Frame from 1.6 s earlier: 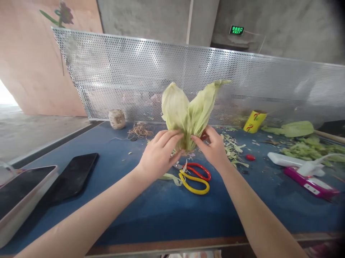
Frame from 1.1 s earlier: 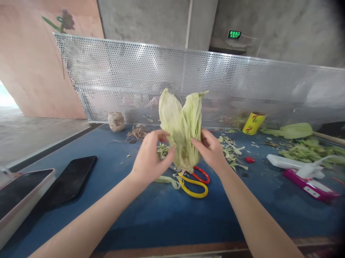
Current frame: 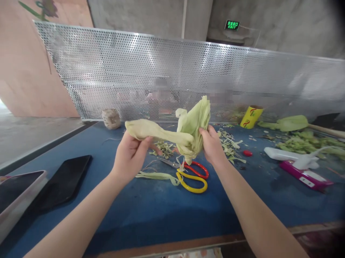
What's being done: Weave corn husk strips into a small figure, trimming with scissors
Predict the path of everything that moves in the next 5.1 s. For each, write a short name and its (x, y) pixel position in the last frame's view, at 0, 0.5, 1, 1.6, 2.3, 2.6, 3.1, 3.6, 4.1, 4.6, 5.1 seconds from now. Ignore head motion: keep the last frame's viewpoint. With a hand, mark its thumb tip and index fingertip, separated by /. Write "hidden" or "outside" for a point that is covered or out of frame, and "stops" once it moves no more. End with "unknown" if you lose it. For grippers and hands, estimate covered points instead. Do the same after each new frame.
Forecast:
pale green corn husk bundle: (191, 133) (195, 136) (182, 126) (191, 125) (189, 134) (190, 137) (192, 138) (209, 135) (212, 134) stops
long pale corn husk strip: hidden hidden hidden hidden (184, 145) (187, 143) (176, 115) (167, 143) (160, 164) (168, 164) (173, 156)
left hand: (153, 136)/(157, 135) (171, 184)/(185, 170) (195, 149)/(195, 149) (196, 154)/(189, 146) (191, 159)/(185, 145) (183, 145)/(182, 146) (170, 122)/(170, 119) unknown
right hand: (199, 128)/(198, 127) (204, 127)/(203, 124) (192, 135)/(189, 130) (199, 129)/(198, 126) (195, 133)/(194, 131) (195, 133)/(193, 134) (200, 131)/(198, 131) (216, 129)/(216, 131) (170, 144)/(167, 147) (171, 148)/(169, 152) (182, 141)/(181, 141)

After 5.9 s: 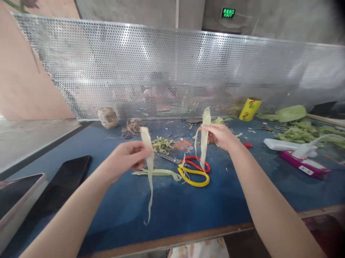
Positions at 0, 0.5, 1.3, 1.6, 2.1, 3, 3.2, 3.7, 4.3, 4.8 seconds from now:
long pale corn husk strip: (204, 142) (191, 181) (198, 168) (187, 160) (185, 163) (186, 170) (186, 169) (186, 167) (185, 160) (180, 140)
tapered pale corn husk strip: (149, 165) (156, 189) (156, 189) (156, 189) (153, 193) (166, 156) (167, 154) (172, 150) (209, 134) (219, 141)
left hand: (152, 150)/(151, 151) (169, 157)/(169, 159) (215, 112)/(215, 112) (186, 142)/(178, 145) (168, 166)/(163, 169) (167, 151)/(163, 154) (166, 150)/(163, 153) (170, 153)/(168, 150) (191, 157)/(188, 152) (183, 143)/(176, 142)
right hand: (203, 128)/(202, 129) (172, 157)/(173, 166) (185, 150)/(188, 157) (186, 147)/(191, 153) (184, 148)/(185, 152) (170, 151)/(173, 150) (171, 149)/(173, 146) (177, 140)/(177, 142) (217, 121)/(220, 124) (205, 120)/(208, 124)

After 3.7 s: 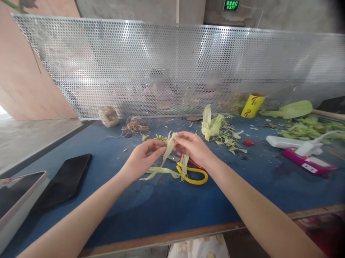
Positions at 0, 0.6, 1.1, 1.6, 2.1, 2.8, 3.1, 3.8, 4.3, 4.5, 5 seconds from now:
long pale corn husk strip: (184, 165) (185, 158) (178, 138) (176, 143) (197, 127) (210, 127) (186, 135) (167, 151) (157, 151) (147, 152) (146, 169)
tapered pale corn husk strip: (169, 148) (208, 132) (218, 139) (209, 153) (222, 142) (213, 149) (208, 152) hidden hidden hidden (143, 192)
thin corn husk offcut: hidden hidden hidden hidden hidden hidden hidden hidden (186, 148) (188, 149) (198, 144)
left hand: (168, 151)/(166, 148) (190, 155)/(187, 150) (181, 141)/(174, 140) (173, 147)/(165, 150) (178, 128)/(174, 130) (161, 153)/(164, 152) (148, 144)/(149, 142) (155, 149)/(152, 149) (147, 145)/(144, 135) (135, 137)/(133, 127) (137, 138)/(138, 132)
right hand: (174, 138)/(175, 140) (216, 118)/(220, 122) (204, 118)/(207, 121) (187, 131)/(191, 132) (210, 117)/(212, 120) (215, 119)/(215, 118) (189, 130)/(187, 131) (174, 147)/(174, 149) (182, 144)/(177, 135) (184, 145)/(179, 135) (192, 138)/(188, 136)

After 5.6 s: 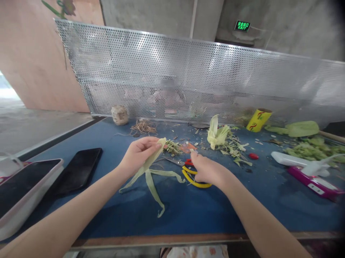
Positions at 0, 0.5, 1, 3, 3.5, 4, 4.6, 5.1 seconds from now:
red and yellow scissors: (194, 174) (197, 157) (194, 161) (193, 171) stops
long pale corn husk strip: (146, 165) (141, 150) (151, 151) (135, 161) (140, 158) (160, 168) (170, 173) (167, 169)
left hand: (161, 145)/(161, 143) (152, 137)/(149, 138) (160, 145)/(153, 139) (148, 135)/(145, 138) (147, 137)/(149, 139) (161, 149)/(158, 152) (160, 156)/(162, 161) (163, 152)/(160, 154)
right hand: (200, 176)/(192, 162) (187, 161)/(198, 156) (183, 166)/(194, 161) (154, 158)/(151, 161) (192, 142)/(188, 143) (160, 148)/(159, 154) (168, 155)/(172, 161) (166, 149)/(167, 154)

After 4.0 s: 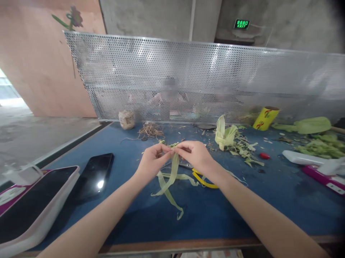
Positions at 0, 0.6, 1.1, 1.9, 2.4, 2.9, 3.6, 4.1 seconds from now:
long pale corn husk strip: (174, 171) (183, 176) (180, 172) (172, 160) (197, 142) (215, 143) (151, 190) (151, 190)
thin corn husk offcut: (233, 176) (233, 176) (233, 176) (233, 176) (233, 176) (233, 176) (209, 152) (207, 150)
narrow pale corn husk strip: hidden hidden hidden hidden (174, 165) (177, 180) (180, 193) (180, 193)
left hand: (175, 152)/(172, 155) (174, 159)/(176, 164) (177, 155)/(174, 157) (178, 154)/(169, 136) (179, 165)/(172, 141) unknown
right hand: (173, 151)/(173, 157) (183, 158)/(187, 164) (180, 152)/(181, 157) (180, 152)/(181, 150) (207, 129)/(211, 132) (212, 129)/(213, 131) (203, 155)/(204, 153) (204, 141)/(203, 140)

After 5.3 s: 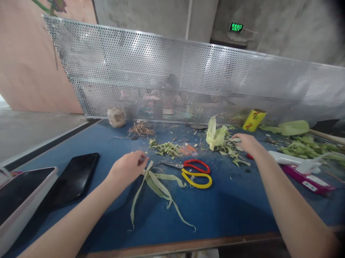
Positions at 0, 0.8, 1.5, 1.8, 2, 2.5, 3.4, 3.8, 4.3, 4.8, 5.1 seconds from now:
long pale corn husk strip: (137, 193) (132, 194) (139, 178) (152, 173) (162, 179) (163, 183) (163, 189) (164, 191) (183, 186) (174, 191) (168, 196)
narrow pale corn husk strip: (168, 196) (174, 197) (175, 189) (163, 178) (163, 181) (168, 189) (165, 194) (167, 198) (186, 190) (178, 194) (170, 201)
left hand: (148, 159)/(145, 162) (143, 175)/(146, 171) (152, 161)/(150, 157) (159, 161)/(155, 160) (165, 166)/(162, 164) (165, 172)/(161, 170) (159, 158)/(156, 156) (160, 156)/(156, 157) (141, 168)/(136, 167) (153, 161)/(152, 158) (152, 157)/(152, 153)
right hand: (238, 141)/(233, 139) (163, 181)/(162, 181) (160, 173)/(160, 173) (162, 153)/(164, 153) (160, 155)/(163, 155) (162, 158)/(166, 149) (156, 166)/(158, 163) (154, 164)/(158, 167) (164, 159)/(166, 159) (156, 172)/(160, 169) (155, 171)/(160, 166)

